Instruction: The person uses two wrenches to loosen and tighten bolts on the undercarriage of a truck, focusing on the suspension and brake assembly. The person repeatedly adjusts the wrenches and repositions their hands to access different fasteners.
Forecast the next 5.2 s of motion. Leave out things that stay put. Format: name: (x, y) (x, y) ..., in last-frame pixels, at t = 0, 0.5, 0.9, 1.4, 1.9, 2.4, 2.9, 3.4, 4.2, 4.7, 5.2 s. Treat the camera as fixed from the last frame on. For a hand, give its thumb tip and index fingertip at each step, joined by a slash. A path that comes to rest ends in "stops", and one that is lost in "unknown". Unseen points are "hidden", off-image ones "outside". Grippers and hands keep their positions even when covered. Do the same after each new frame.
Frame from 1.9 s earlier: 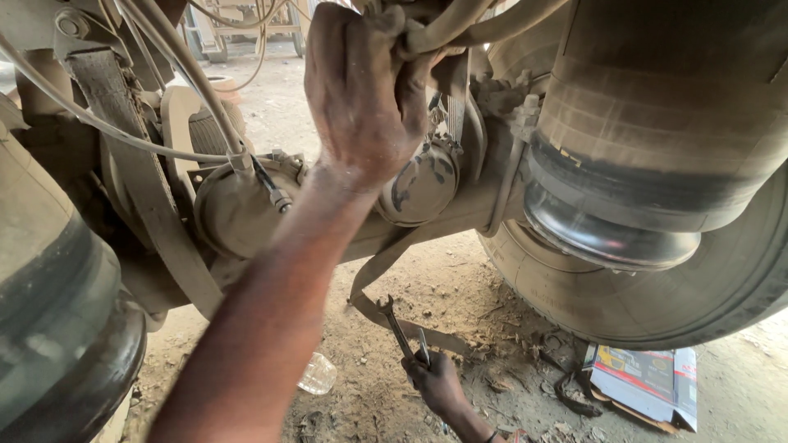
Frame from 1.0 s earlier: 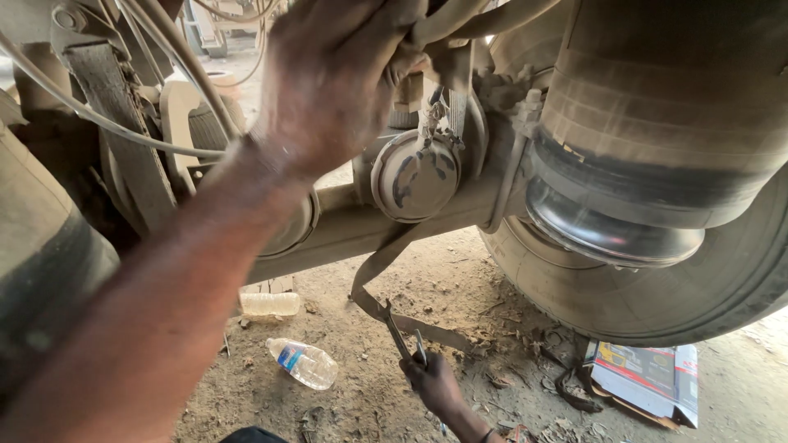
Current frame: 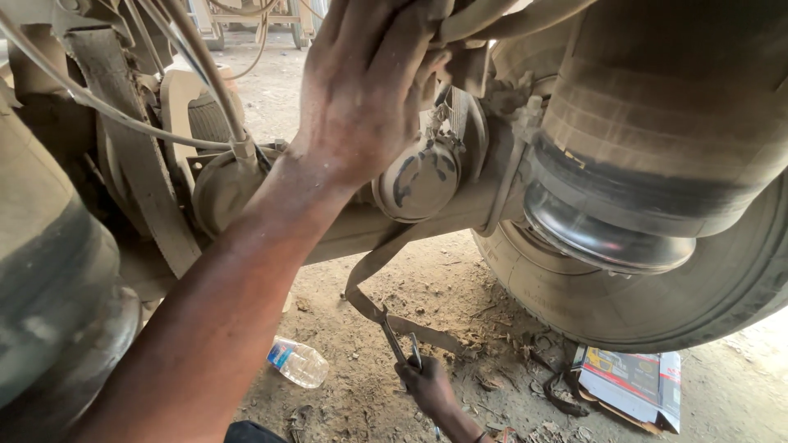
smaller open-ended steel wrench: (395, 346) (394, 349) (396, 348) (398, 350) (395, 352) (395, 349) (395, 351) (395, 352) (384, 271) (332, 261) (314, 241)
larger open-ended steel wrench: (416, 354) (415, 354) (416, 354) (416, 354) (415, 356) (415, 355) (415, 357) (414, 357) (450, 325) (424, 341) (402, 304)
dusty air hose with end nut: (474, 17) (475, 10) (483, 3) (470, 9) (470, 12) (483, 1) (484, 10) (482, 8) (412, 22) stops
left hand: (463, 52)/(426, 0) (451, 34)/(438, 11) (459, 28)/outside (452, 23)/(422, 7) (476, 39)/outside (467, 54)/(430, 2) (463, 41)/outside (441, 32)/(424, 2) (382, 260)/(377, 241) (358, 263)/(368, 266) (363, 249)/(368, 251)
right hand: (399, 365)/(405, 383) (398, 367)/(405, 385) (399, 367)/(405, 384) (398, 367)/(407, 384) (397, 369)/(406, 386) (398, 368)/(406, 385) (397, 369)/(406, 387) (398, 370)/(407, 388) (415, 318)/(420, 328) (398, 315)/(399, 333) (398, 334)/(401, 344)

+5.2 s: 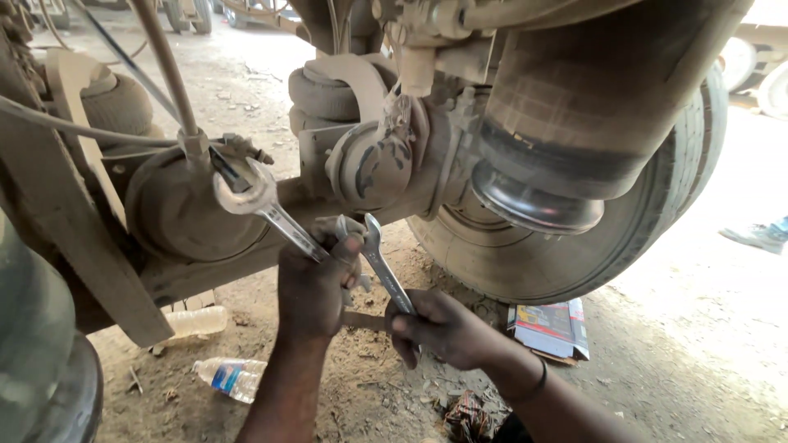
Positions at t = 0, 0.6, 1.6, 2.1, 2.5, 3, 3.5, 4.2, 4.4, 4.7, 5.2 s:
smaller open-ended steel wrench: (299, 237) (324, 285) (338, 295) (330, 297) (287, 290) (290, 289) (311, 297) (320, 299) (318, 300) (316, 294) (328, 132)
larger open-ended steel wrench: (394, 289) (421, 107) (392, 194) (421, 176) (341, 301) (336, 306) (353, 315) (359, 316) (357, 318) (357, 316) (379, 216)
dusty air hose with end nut: (505, 12) (505, 12) (505, 12) (505, 12) (505, 12) (552, 5) (564, 30) (563, 10) (539, 25) (537, 42) (537, 42)
left hand: (355, 239)/(357, 241) (349, 269)/(360, 283) (364, 281)/(366, 305) (359, 281)/(362, 302) (321, 270)/(332, 280) (321, 273)/(331, 288) (336, 280)/(339, 291) (349, 281)/(355, 298) (349, 282)/(356, 302) (353, 279)/(361, 303) (378, 156)/(383, 167)
right hand: (395, 319)/(399, 328) (414, 160)/(416, 169) (400, 218)/(409, 214) (407, 207)/(417, 206) (369, 281)/(369, 261) outside/(520, 11) (501, 78)/(496, 49) (468, 113)/(476, 51) (459, 107)/(468, 38) (426, 182)/(426, 158) (359, 275)/(355, 282)

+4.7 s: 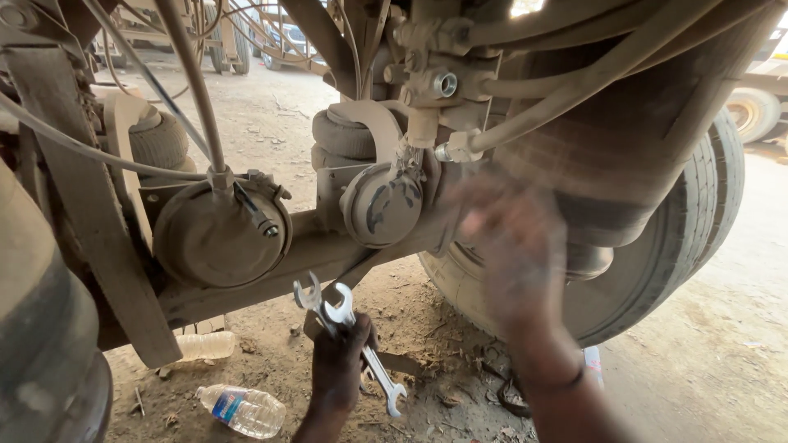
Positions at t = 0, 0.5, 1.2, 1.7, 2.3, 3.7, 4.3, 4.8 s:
smaller open-ended steel wrench: (330, 329) (352, 182) (348, 72) (364, 6) outside (334, 49) (400, 125) (353, 140)
larger open-ended steel wrench: (368, 353) (395, 258) (416, 205) (420, 205) (400, 211) (425, 155) (432, 158) (421, 147)
left hand: (367, 316)/(373, 340) (397, 206)/(402, 215) (400, 83)/(397, 141) (439, 38)/(430, 11) (428, 22)/(443, 17) (371, 50)/(380, 105) (417, 122)/(403, 171) (373, 77)/(385, 77)
right hand: (442, 230)/(443, 207) (373, 316)/(369, 321) (418, 251)/(373, 278) (427, 230)/(381, 256) (417, 230)/(377, 267) (426, 176)/(402, 198) (409, 224)/(390, 204) (393, 216)/(381, 179)

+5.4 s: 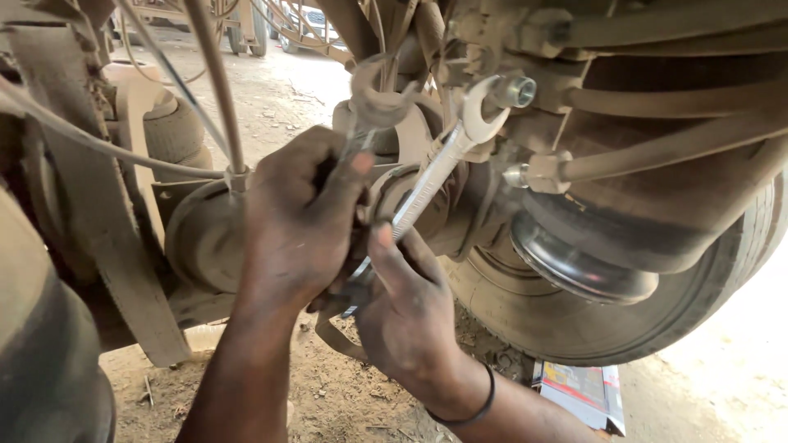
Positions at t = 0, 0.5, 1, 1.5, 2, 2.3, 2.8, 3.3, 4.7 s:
smaller open-ended steel wrench: (345, 166) (196, 113) (263, 213) (267, 198) (248, 295) (316, 266) (393, 210) (511, 108) hidden
larger open-ended steel wrench: (419, 197) (377, 174) (405, 193) (408, 186) (409, 193) (398, 176) (393, 175) (403, 180) (376, 221)
left hand: (361, 163)/(354, 183) (240, 105)/(255, 149) (278, 193)/(295, 217) (282, 204)/(296, 225) (252, 269)/(265, 305) (324, 253)/(329, 285) (327, 258)/(355, 269) (334, 257)/(353, 268) (253, 286)/(275, 263)
right hand: (389, 237)/(365, 231) (354, 168)/(292, 210) (365, 202)/(337, 227) (378, 201)/(357, 201) (387, 209)/(371, 209) (354, 328)/(345, 300) (467, 265)/(501, 288) (508, 166)/(509, 186) (381, 179)/(384, 182)

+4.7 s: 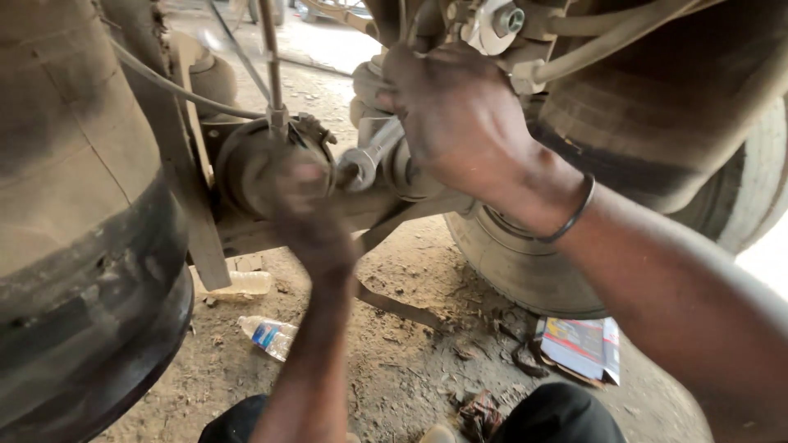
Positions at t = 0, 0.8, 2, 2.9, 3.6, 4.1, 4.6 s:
smaller open-ended steel wrench: hidden (377, 46) (484, 179) (480, 200) (483, 208) (485, 214) (482, 197)
larger open-ended steel wrench: (400, 121) (450, 76) (422, 96) (442, 137) (497, 122) (441, 170) (473, 215)
left hand: (308, 162)/(321, 155) (372, 67)/(362, 62) (403, 126)/(372, 161) (444, 154)/(436, 178) (519, 139)/(493, 158) (446, 192)/(427, 198) (509, 56)/(510, 25)
right hand: (405, 81)/(408, 83) (399, 73)/(417, 74) (471, 205)/(470, 209) (466, 222)/(464, 217) (469, 216)/(462, 202) (471, 210)/(458, 218) (468, 199)/(457, 216)

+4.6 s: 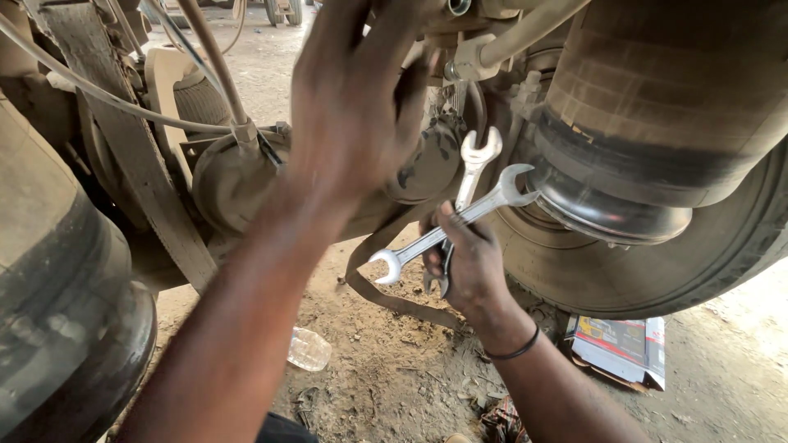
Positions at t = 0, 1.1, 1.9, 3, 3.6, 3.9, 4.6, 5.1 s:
smaller open-ended steel wrench: (462, 203) (443, 200) (565, 61) (561, 58) (561, 55) (561, 61) (570, 59) (572, 69)
larger open-ended steel wrench: (453, 224) (436, 229) (548, 116) (547, 111) (547, 111) (549, 111) (558, 113) (560, 123)
dusty air hose with end nut: (538, 23) (538, 23) (546, 8) (543, 2) (541, 2) (552, 5) (560, 3) (560, 13)
threaded metal hose fitting: (457, 5) (453, 2) outside outside (449, 3) (459, 11) (460, 9) (427, 52)
left hand: (440, 45)/(434, 7) (478, 18)/outside (442, 14)/outside (451, 16)/outside outside (436, 15)/outside (437, 15)/outside (405, 44)/(403, 18)
right hand: (446, 207)/(435, 225) (422, 217)/(415, 230) (474, 64)/(510, 39) (469, 63)/(503, 39) (467, 62)/(495, 43) (473, 59)/(509, 30) (480, 63)/(515, 28) (479, 78)/(513, 43)

